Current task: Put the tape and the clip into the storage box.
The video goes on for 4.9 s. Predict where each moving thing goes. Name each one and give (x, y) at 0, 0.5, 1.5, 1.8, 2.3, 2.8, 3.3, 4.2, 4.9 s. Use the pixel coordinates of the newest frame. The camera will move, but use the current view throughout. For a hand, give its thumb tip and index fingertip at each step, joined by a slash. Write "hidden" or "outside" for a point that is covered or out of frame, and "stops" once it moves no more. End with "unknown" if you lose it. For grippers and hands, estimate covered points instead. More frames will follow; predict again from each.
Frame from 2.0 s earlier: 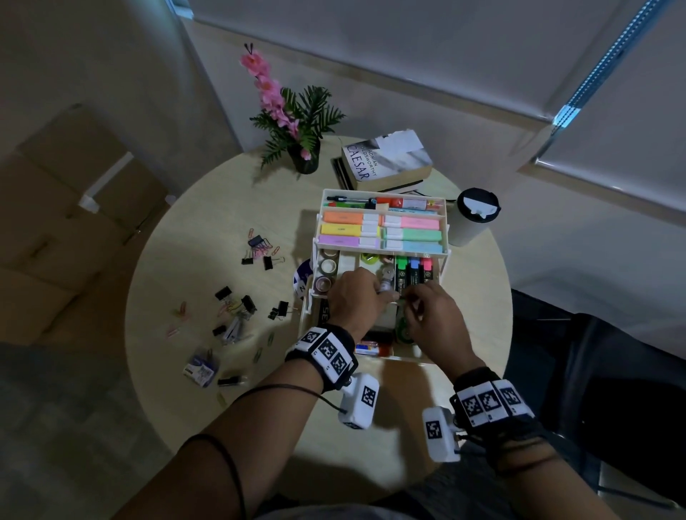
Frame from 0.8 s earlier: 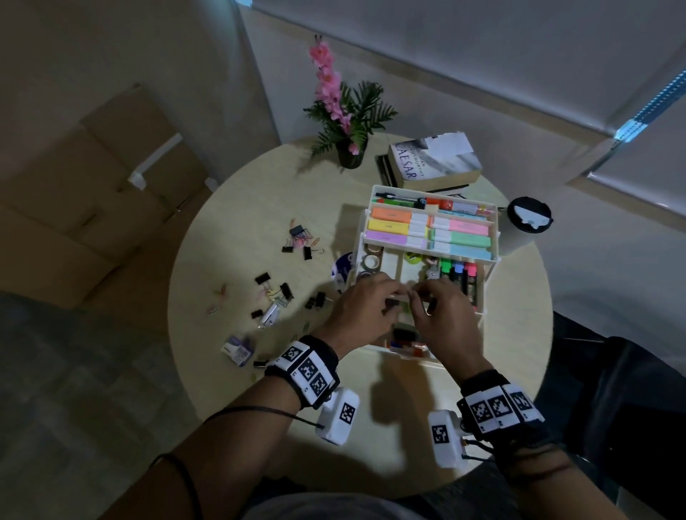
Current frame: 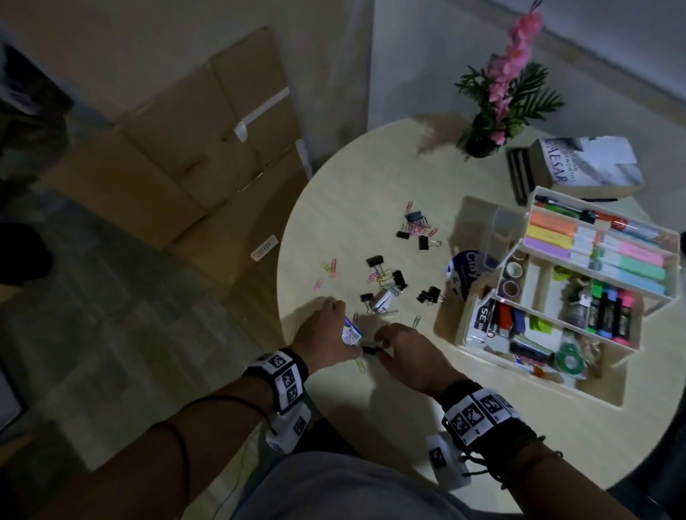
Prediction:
small blue and white staple box: (350, 333) (415, 321) (565, 292) (558, 298) (562, 292) stops
bunch of silver staple strips: (383, 301) (383, 301) (396, 297) (421, 303) (491, 335) (490, 343) hidden hidden hidden
left hand: (361, 352)/(342, 321) (379, 340)/(375, 320) (407, 312)/(405, 295) (435, 320)/(434, 297) (504, 345)/(489, 340) (508, 345)/(502, 346) (507, 332)/(498, 342) (455, 321)/(464, 316) (346, 323)/(344, 307)
right hand: (381, 351)/(377, 340) (372, 340)/(362, 313) (571, 305)/(574, 291) (558, 308)/(556, 299) (598, 339)/(598, 330) (562, 386)/(555, 377) (538, 377)/(524, 371) (494, 344)/(484, 338) (373, 343)/(371, 328)

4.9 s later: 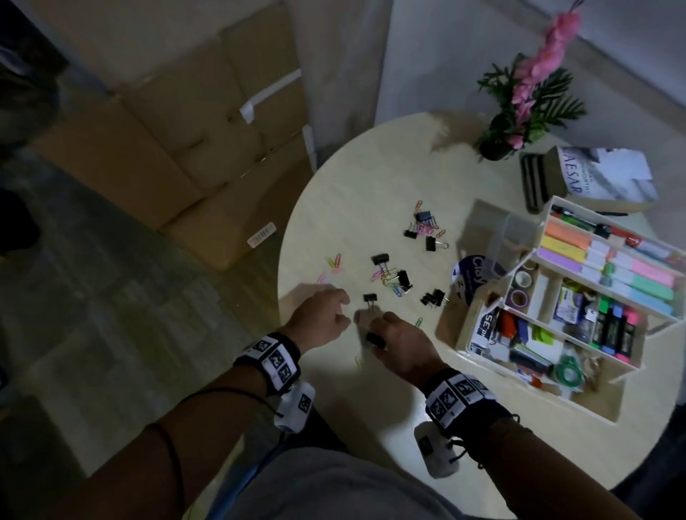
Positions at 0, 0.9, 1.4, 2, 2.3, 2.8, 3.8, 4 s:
black binder clip: (375, 340) (432, 335) (469, 332) (559, 360) (592, 382) hidden hidden hidden
small black binder clip: (370, 298) (377, 296) (376, 302) (459, 326) (488, 342) (489, 341) hidden hidden
left hand: (348, 320)/(346, 304) (376, 301)/(380, 296) (378, 306)/(370, 306) (461, 338)/(460, 327) (496, 352)/(493, 341) (494, 352)/(491, 341) (520, 366)/(523, 364) (414, 325)/(422, 320)
right hand: (374, 343)/(372, 328) (421, 338)/(413, 321) (461, 342)/(463, 319) (552, 370)/(558, 353) (595, 393)/(600, 383) (539, 386)/(525, 382) (550, 392)/(542, 385) (477, 355)/(466, 348)

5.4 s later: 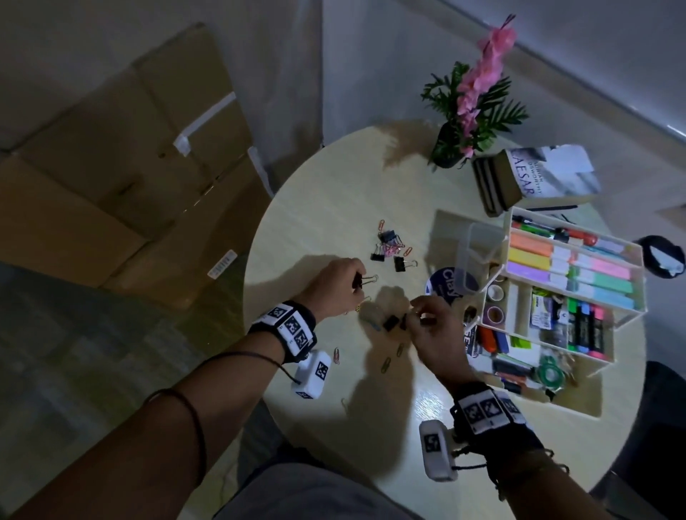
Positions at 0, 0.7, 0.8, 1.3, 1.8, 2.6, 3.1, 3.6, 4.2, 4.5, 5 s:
black binder clip: (358, 281) hidden hidden hidden (387, 325) (374, 341) (368, 334) (483, 365) (567, 386) hidden hidden
bunch of small black binder clips: (397, 322) (397, 322) (405, 323) (407, 322) (401, 325) (393, 324) (391, 330) (570, 375) hidden hidden hidden
left hand: (358, 291)/(360, 277) (392, 297)/(390, 305) (391, 308)/(394, 301) (390, 328)/(395, 315) (390, 334)/(389, 322) (381, 349)/(377, 340) (374, 345)/(369, 335) (488, 376)/(484, 361) (580, 401)/(576, 384) (581, 403)/(576, 385) (587, 417)/(583, 404)
right hand: (410, 316)/(412, 315) (420, 313)/(418, 320) (422, 317)/(416, 323) (422, 329)/(414, 300) (413, 326)/(408, 319) (390, 330)/(409, 321) (389, 337)/(403, 335) (573, 389)/(583, 380) (612, 420)/(594, 392) (630, 421)/(613, 401) (591, 409)/(579, 386)

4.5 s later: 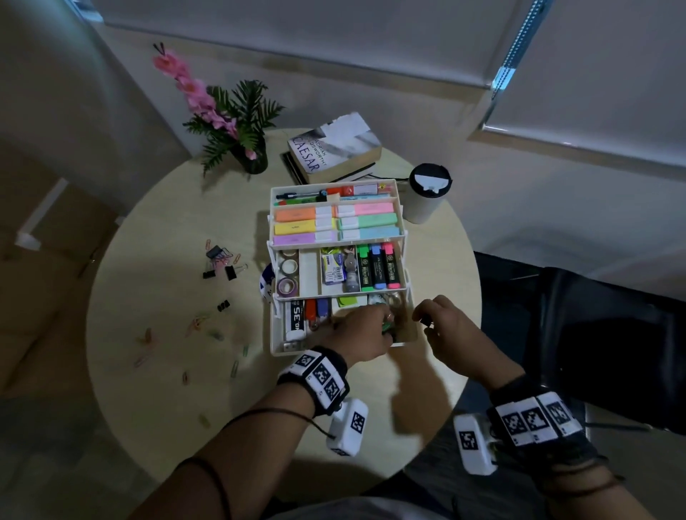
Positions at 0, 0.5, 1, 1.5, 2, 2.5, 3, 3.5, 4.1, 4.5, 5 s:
black binder clip: (230, 272) (230, 272) (230, 272) (230, 269) (246, 275) (259, 287) (273, 290) hidden hidden hidden hidden
black binder clip: (214, 253) (214, 253) (214, 253) (214, 253) (214, 253) (214, 253) (223, 253) (196, 254) (170, 294) (149, 316) (168, 334)
left hand: (390, 334)/(391, 320) (388, 345)/(390, 334) (242, 345)/(250, 340) (155, 329)/(160, 321) (202, 276)/(193, 266) (197, 270)/(190, 276) (227, 255)/(223, 247) (205, 251)/(199, 262) (170, 282)/(174, 294) (147, 300)/(150, 313) (161, 319)/(167, 332)
right hand: (436, 333)/(417, 322) (405, 336)/(391, 319) (349, 348)/(335, 340) (205, 270)/(217, 260) (233, 280)/(226, 279) (244, 284)/(240, 282) (253, 289)/(246, 286) (218, 300)/(216, 310) (200, 294)/(203, 300) (212, 316)/(208, 317) (208, 314)/(213, 310)

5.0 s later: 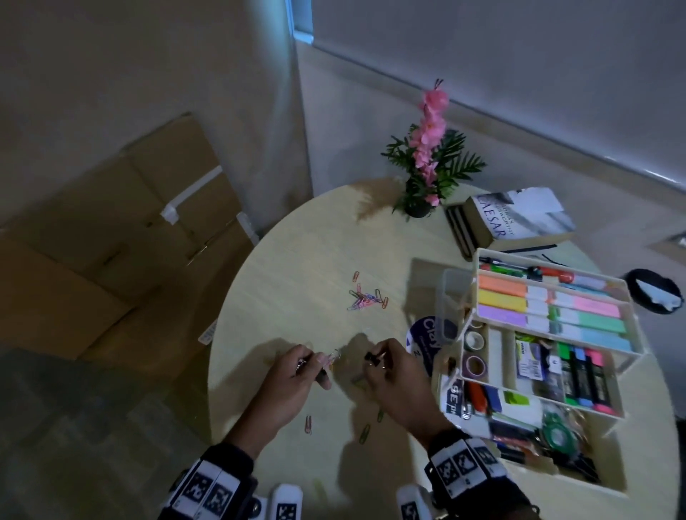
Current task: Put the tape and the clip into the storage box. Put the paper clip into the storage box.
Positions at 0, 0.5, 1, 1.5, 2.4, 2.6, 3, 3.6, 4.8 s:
small black binder clip: (373, 359) (399, 370) hidden hidden hidden hidden hidden hidden hidden
black binder clip: (318, 372) (373, 383) (541, 432) hidden hidden hidden hidden hidden hidden
bunch of colored paper clips: (368, 299) (368, 299) (368, 299) (368, 299) (368, 299) (368, 299) (368, 299) hidden (344, 382)
small bunch of colored paper clips: (331, 363) (331, 363) (331, 363) (331, 363) (331, 363) (331, 363) (342, 364) (318, 388) (322, 389)
left hand: (320, 353)/(320, 369) (369, 375)/(369, 392) (548, 436)/(539, 433) (589, 463)/(574, 466) (347, 407)/(343, 373) (295, 378)/(263, 334) (339, 427)/(332, 368) (319, 394)/(306, 342) (320, 400)/(311, 348)
right hand: (366, 364)/(371, 360) (412, 378)/(410, 386) (597, 465)/(597, 466) (632, 483)/(614, 466) (481, 451)/(474, 425) (367, 417)/(381, 376) (382, 359)/(410, 343) (359, 288)/(365, 265) (341, 419)/(342, 374)

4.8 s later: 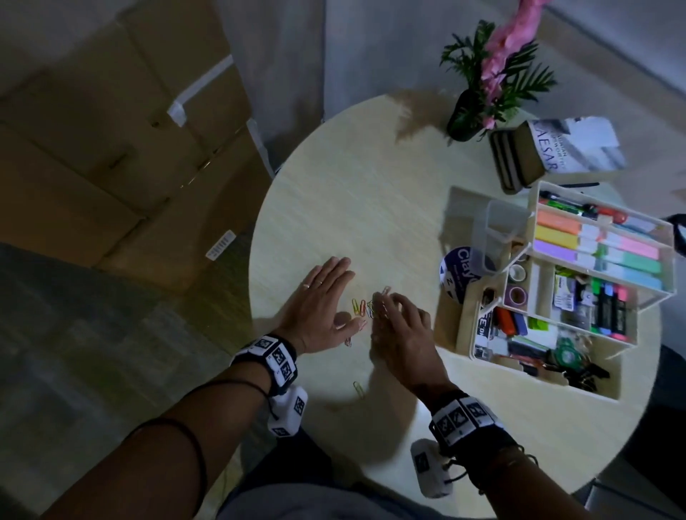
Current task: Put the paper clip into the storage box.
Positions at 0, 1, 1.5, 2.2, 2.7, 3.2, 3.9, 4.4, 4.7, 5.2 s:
bunch of colored paper clips: (381, 303) (413, 313) (554, 289) (537, 289) stops
small bunch of colored paper clips: (360, 309) (377, 305) (447, 302) (522, 299) (530, 293) (537, 287) stops
few loose colored paper clips: hidden (387, 328) (387, 328) (387, 328) (387, 328) (385, 327) (382, 325) (368, 311) (368, 316) (376, 321)
left hand: (362, 318)/(351, 271) (370, 308)/(371, 306) (444, 306)/(444, 306) (534, 307)/(529, 312) (546, 288)/(536, 297) (493, 320)/(499, 323) (381, 369)/(365, 319) (360, 400)/(346, 310) (371, 343)/(363, 284) (365, 327)/(365, 327)
right hand: (380, 335)/(384, 296) (408, 319)/(406, 307) (548, 294)/(553, 285) (589, 318)/(583, 313) (600, 360)/(595, 350) (567, 358)/(560, 357) (387, 359)/(416, 329) (378, 307)/(378, 276) (375, 364)/(373, 326) (380, 351)/(379, 319)

